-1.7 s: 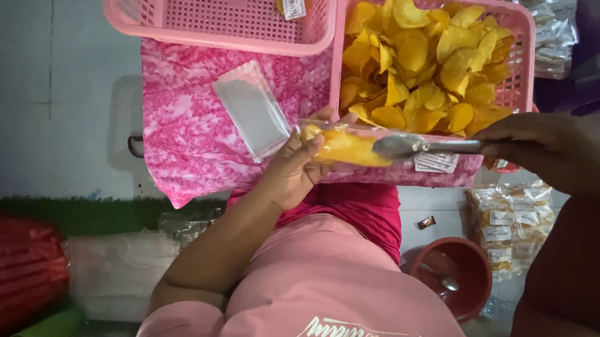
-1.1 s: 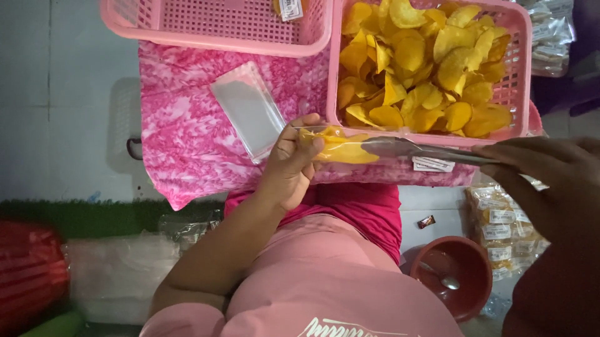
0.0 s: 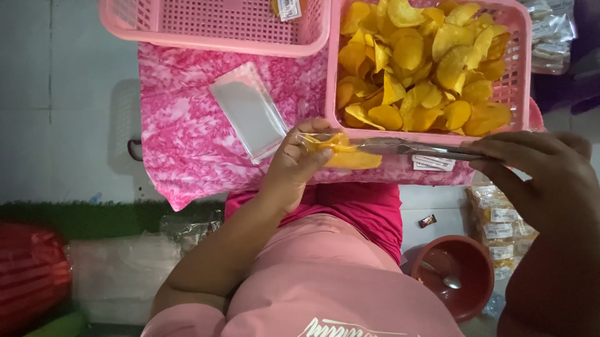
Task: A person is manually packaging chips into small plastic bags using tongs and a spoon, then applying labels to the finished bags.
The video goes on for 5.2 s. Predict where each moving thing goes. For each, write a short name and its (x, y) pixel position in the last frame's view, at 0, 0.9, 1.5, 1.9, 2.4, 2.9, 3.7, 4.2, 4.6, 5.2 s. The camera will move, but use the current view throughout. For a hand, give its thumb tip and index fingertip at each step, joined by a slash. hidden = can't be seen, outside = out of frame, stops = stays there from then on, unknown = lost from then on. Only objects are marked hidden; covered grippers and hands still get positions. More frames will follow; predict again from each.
metal tongs: (439, 151) (442, 102) (446, 110) stops
small clear bag of chips: (347, 153) (308, 114) (370, 185) (353, 162) (342, 163) (336, 161) (329, 170) (319, 178) stops
white printed paper label: (433, 161) (433, 161) (433, 161) (433, 161) (433, 161) (433, 161) (433, 161) (433, 161) (434, 155) (449, 149)
left hand: (329, 157)/(324, 124) (276, 126)/(288, 114) (341, 170)/(364, 176) (335, 192)/(335, 145) (341, 182)/(336, 153) (337, 175)/(329, 145) (321, 170)/(320, 156) (313, 194)/(314, 173) (316, 189)/(313, 173) (309, 190)/(314, 167)
right hand: (481, 170)/(477, 148) (460, 122)/(464, 98) (370, 211)/(376, 147) (359, 191)/(366, 140) (351, 186)/(357, 143) (346, 183)/(354, 152) (347, 164)/(358, 143) (399, 177)/(404, 166) (444, 151)/(457, 147) (467, 158)/(477, 151)

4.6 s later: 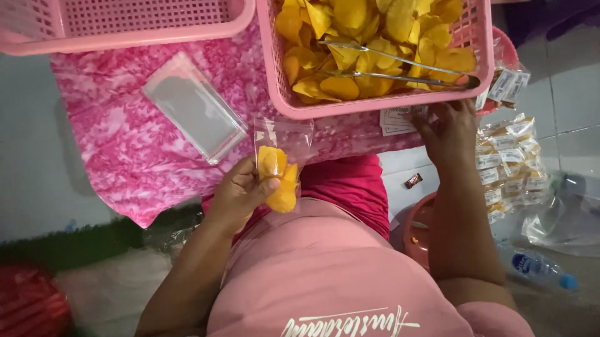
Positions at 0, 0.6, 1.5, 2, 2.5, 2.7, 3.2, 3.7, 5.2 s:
small clear bag of chips: (279, 167) (278, 165) (285, 182) (287, 187) (291, 193) (289, 195) (295, 204) stops
white printed paper label: (401, 119) (414, 111) (333, 145) (311, 174) (312, 178) (309, 182) (320, 197) (314, 199) (324, 198)
left hand: (277, 181)/(273, 164) (270, 183)/(274, 157) (278, 210)/(283, 174) (287, 215)/(289, 179) (291, 219)/(293, 180) (289, 219)/(292, 184) (288, 231)/(298, 187) (289, 223)/(298, 189) (291, 225)/(300, 189)
right hand: (412, 113)/(425, 106) (434, 117)/(443, 108) (355, 133)/(353, 122) (332, 159)/(320, 145) (328, 167)/(320, 143) (319, 175)/(320, 146) (339, 197)/(331, 169) (333, 205)/(331, 179) (337, 214)/(329, 195)

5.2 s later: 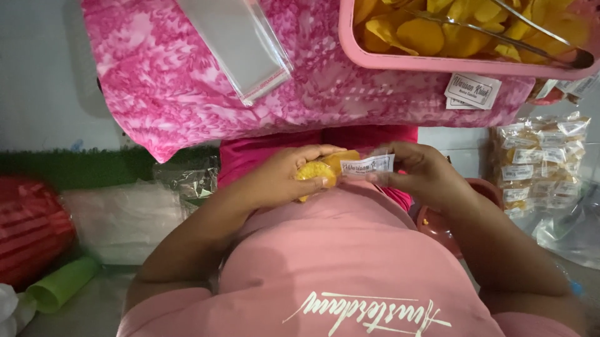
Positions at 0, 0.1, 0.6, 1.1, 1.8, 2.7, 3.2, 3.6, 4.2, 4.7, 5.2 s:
small clear bag of chips: (336, 167) (337, 167) (336, 169) (338, 170) (338, 173) (338, 167) (331, 134) (326, 131) (328, 132) (330, 133) (327, 126)
white printed paper label: (367, 166) (368, 171) (368, 174) (378, 177) (369, 181) (369, 169) (364, 155) (363, 152) (361, 151) (369, 152) (360, 141)
left hand: (328, 188)/(343, 150) (327, 187)/(342, 151) (327, 188)/(342, 155) (326, 187)/(344, 154) (326, 187)/(345, 155) (328, 183)/(335, 149) (319, 144)/(311, 110) (315, 136)/(305, 112) (313, 135)/(304, 116) (314, 139)/(308, 114) (309, 134)/(306, 116)
right hand: (375, 185)/(369, 163) (374, 182)/(373, 165) (379, 177)/(371, 169) (386, 186)/(366, 167) (368, 184)/(373, 170) (364, 188)/(372, 157) (358, 161)/(376, 144) (363, 158)/(373, 145) (360, 156)/(363, 150) (364, 168)/(366, 152) (365, 160)/(362, 151)

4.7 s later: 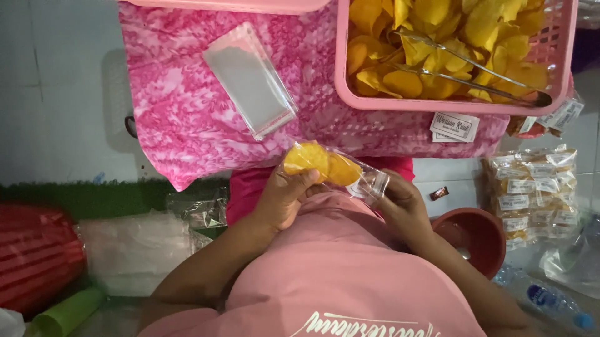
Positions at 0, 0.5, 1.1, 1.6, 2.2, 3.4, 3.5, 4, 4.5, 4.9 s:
small clear bag of chips: (332, 168) (330, 163) (329, 161) (326, 161) (328, 153) (316, 143) (320, 146) (326, 157) stops
white printed paper label: (367, 185) (358, 176) (351, 179) (354, 170) (357, 165) (350, 166) (349, 169) (350, 181) (353, 179) (349, 187)
left hand: (318, 174)/(313, 152) (313, 169)/(311, 153) (318, 168)/(304, 145) (313, 168)/(303, 152) (312, 157)/(314, 155) (299, 145)/(307, 137) (303, 149)/(311, 148) (312, 162)/(320, 162) (306, 159)/(313, 147) (309, 161)/(317, 153)
right hand: (363, 200)/(364, 185) (363, 192)/(360, 185) (358, 194)/(345, 177) (357, 188)/(352, 168) (365, 181)/(355, 165) (359, 180)/(355, 161) (361, 182)/(353, 164) (351, 193)/(343, 168) (357, 193)/(350, 165) (357, 198)/(343, 175)

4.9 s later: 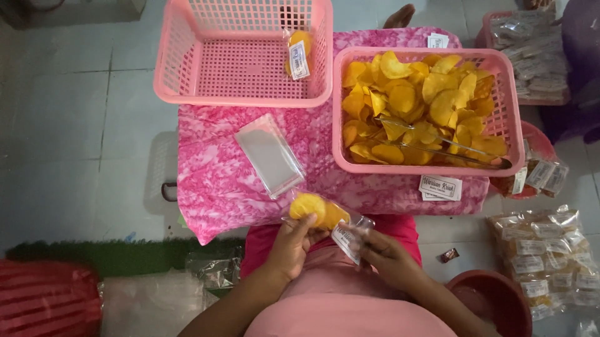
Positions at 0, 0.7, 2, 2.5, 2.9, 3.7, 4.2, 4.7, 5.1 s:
small clear bag of chips: (328, 216) (328, 213) (323, 203) (322, 208) (322, 208) (324, 206) (320, 205) (324, 209) (325, 209)
white printed paper label: (349, 241) (357, 230) (355, 218) (348, 223) (354, 225) (351, 217) (346, 216) (348, 224) (352, 219)
left hand: (312, 217)/(319, 210) (311, 218)/(317, 211) (311, 211)/(306, 201) (313, 215)/(306, 202) (313, 217)/(303, 201) (306, 213)/(305, 203) (307, 213)/(298, 195) (314, 218)/(303, 197) (311, 216)/(303, 200)
right hand: (356, 251)/(343, 230) (364, 242)/(357, 232) (358, 235)/(353, 214) (358, 234)/(348, 224) (357, 229)/(362, 215) (361, 219)/(365, 212) (360, 221)/(358, 217) (355, 239)/(351, 233) (365, 234)/(357, 220)

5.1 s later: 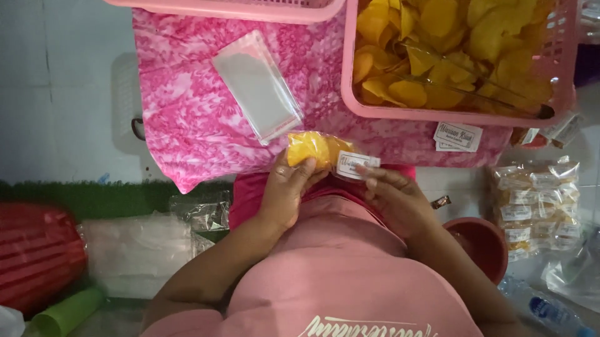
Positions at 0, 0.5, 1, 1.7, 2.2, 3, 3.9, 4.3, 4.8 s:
small clear bag of chips: (328, 154) (329, 154) (329, 154) (329, 155) (328, 154) (332, 154) (341, 159) (340, 164) (344, 164)
white printed paper label: (357, 166) (360, 168) (358, 167) (358, 160) (358, 160) (359, 158) (370, 161) (368, 171) (381, 166)
left hand: (312, 162)/(303, 142) (314, 163)/(304, 143) (315, 162)/(304, 141) (316, 166)/(304, 143) (317, 164)/(305, 144) (320, 164)/(310, 146) (316, 164)/(319, 150) (313, 165)/(320, 155) (311, 164)/(312, 143)
right hand: (371, 184)/(363, 167) (357, 191)/(353, 170) (364, 191)/(356, 163) (367, 198)/(355, 162) (363, 203)/(350, 163) (357, 209)/(361, 167) (377, 181)/(390, 141) (368, 196)/(392, 142) (378, 189)/(400, 149)

